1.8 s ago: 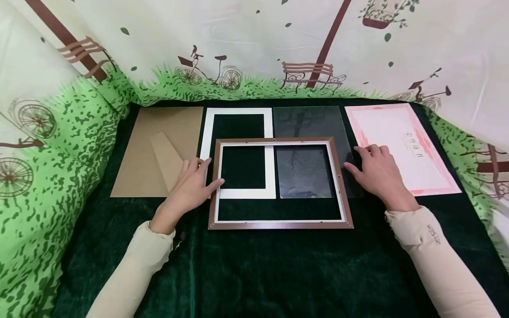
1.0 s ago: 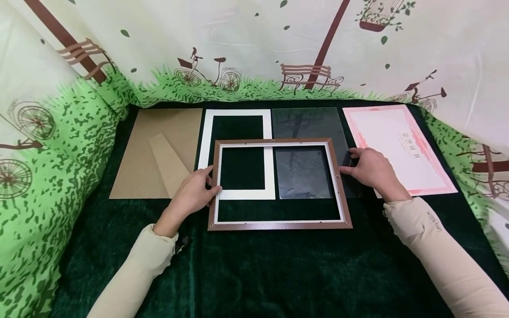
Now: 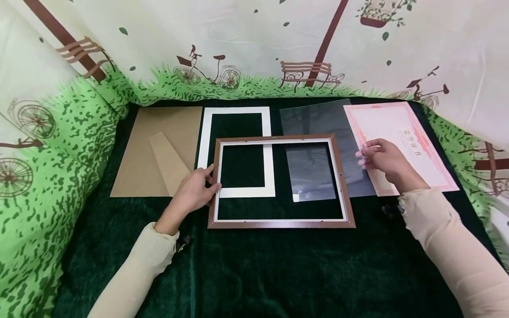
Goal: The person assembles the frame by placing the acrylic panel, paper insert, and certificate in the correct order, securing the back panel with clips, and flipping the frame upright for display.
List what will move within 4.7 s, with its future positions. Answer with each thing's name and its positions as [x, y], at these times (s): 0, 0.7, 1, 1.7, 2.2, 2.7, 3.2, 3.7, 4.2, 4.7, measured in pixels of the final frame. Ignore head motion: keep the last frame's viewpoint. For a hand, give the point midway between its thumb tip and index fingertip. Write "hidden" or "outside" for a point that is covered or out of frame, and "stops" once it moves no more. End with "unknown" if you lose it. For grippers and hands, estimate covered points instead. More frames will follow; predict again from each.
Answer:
clear acrylic panel: [324, 148] [338, 149] [350, 149] [372, 150] [387, 151] [396, 151] [383, 150] [351, 153] [330, 153] [309, 158]
left hand: [219, 174] [220, 174] [220, 174] [220, 173] [220, 174] [220, 174] [220, 173] [223, 163] [234, 157] [231, 154]
right hand: [370, 147] [385, 148] [395, 145] [417, 137] [442, 136] [456, 135] [436, 131] [398, 130] [374, 131] [354, 135]

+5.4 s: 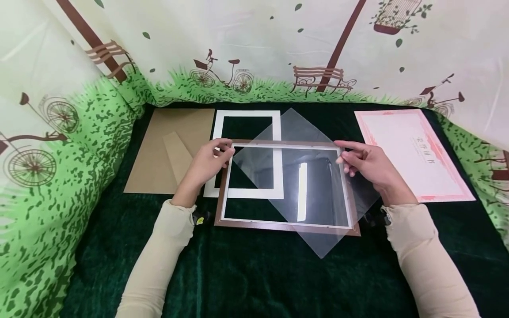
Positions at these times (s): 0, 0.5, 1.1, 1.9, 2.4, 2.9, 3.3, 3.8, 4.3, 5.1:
clear acrylic panel: [306, 173] [304, 182] [301, 187] [287, 159] [282, 153] [289, 155] [291, 171] [288, 183] stops
left hand: [236, 146] [246, 155] [248, 161] [230, 147] [228, 144] [233, 155] [233, 176] [233, 184] stops
right hand: [344, 147] [337, 154] [333, 160] [364, 160] [347, 155] [355, 152] [358, 162] [358, 174] [356, 180] [358, 178]

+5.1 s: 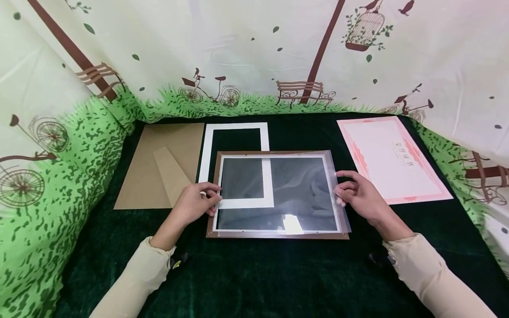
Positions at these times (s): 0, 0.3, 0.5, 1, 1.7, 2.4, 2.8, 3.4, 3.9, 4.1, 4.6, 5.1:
white paper mat border: [235, 163] [235, 163] [235, 163] [235, 163] [235, 163] [235, 163] [235, 163] [235, 163] [235, 163] [235, 163] [235, 161] [242, 142]
left hand: [223, 196] [223, 197] [223, 196] [225, 197] [235, 209] [230, 201] [228, 200] [232, 211] stops
right hand: [342, 182] [337, 182] [336, 181] [335, 186] [326, 190] [324, 191] [324, 190] [288, 154] [272, 143] [273, 139] [272, 136] [283, 123]

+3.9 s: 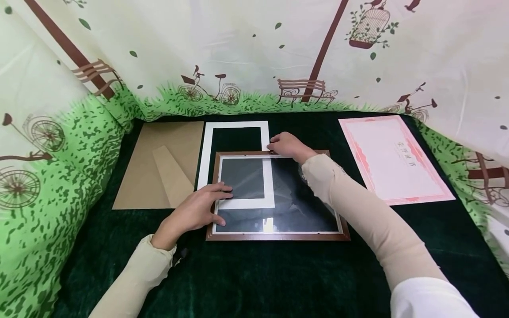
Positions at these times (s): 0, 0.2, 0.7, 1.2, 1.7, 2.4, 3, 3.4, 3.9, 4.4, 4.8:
brown wooden picture frame: [275, 194] [275, 194] [275, 194] [276, 195] [277, 195] [279, 197] [279, 197] [279, 198] [279, 198] [275, 185] [279, 180]
clear acrylic panel: [275, 194] [275, 194] [275, 194] [276, 195] [277, 195] [279, 197] [279, 197] [279, 198] [279, 198] [275, 185] [279, 180]
white paper mat border: [235, 163] [235, 163] [236, 161] [242, 142] [241, 139] [266, 96] [306, 84] [327, 87] [332, 108] [340, 115] [327, 135]
left hand: [232, 212] [232, 211] [232, 211] [232, 211] [232, 211] [232, 211] [233, 207] [231, 199] [220, 191] [217, 181] [222, 176]
right hand: [273, 143] [274, 138] [273, 135] [284, 122] [284, 118] [313, 88] [367, 55] [392, 63] [394, 91] [396, 104] [383, 124]

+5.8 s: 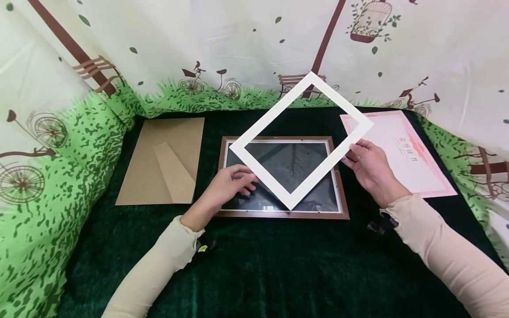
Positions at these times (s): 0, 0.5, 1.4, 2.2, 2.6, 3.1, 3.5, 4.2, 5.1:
white paper mat border: [301, 139] [286, 139] [283, 165] [279, 174] stops
left hand: [258, 175] [244, 160] [229, 164] [226, 162] [227, 163] [227, 164] [224, 166] stops
right hand: [356, 141] [341, 150] [344, 143] [337, 160] [337, 159] [337, 158] [335, 159] [335, 164] [334, 165]

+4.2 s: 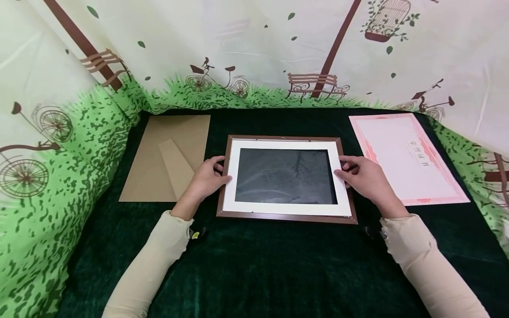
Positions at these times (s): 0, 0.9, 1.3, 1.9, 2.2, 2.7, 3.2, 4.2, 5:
left hand: [230, 166] [229, 167] [230, 167] [231, 168] [229, 168] [226, 167] [227, 167] [226, 167] [237, 157]
right hand: [344, 166] [343, 167] [342, 171] [345, 170] [345, 167] [340, 168] [354, 163] [434, 169] [366, 163]

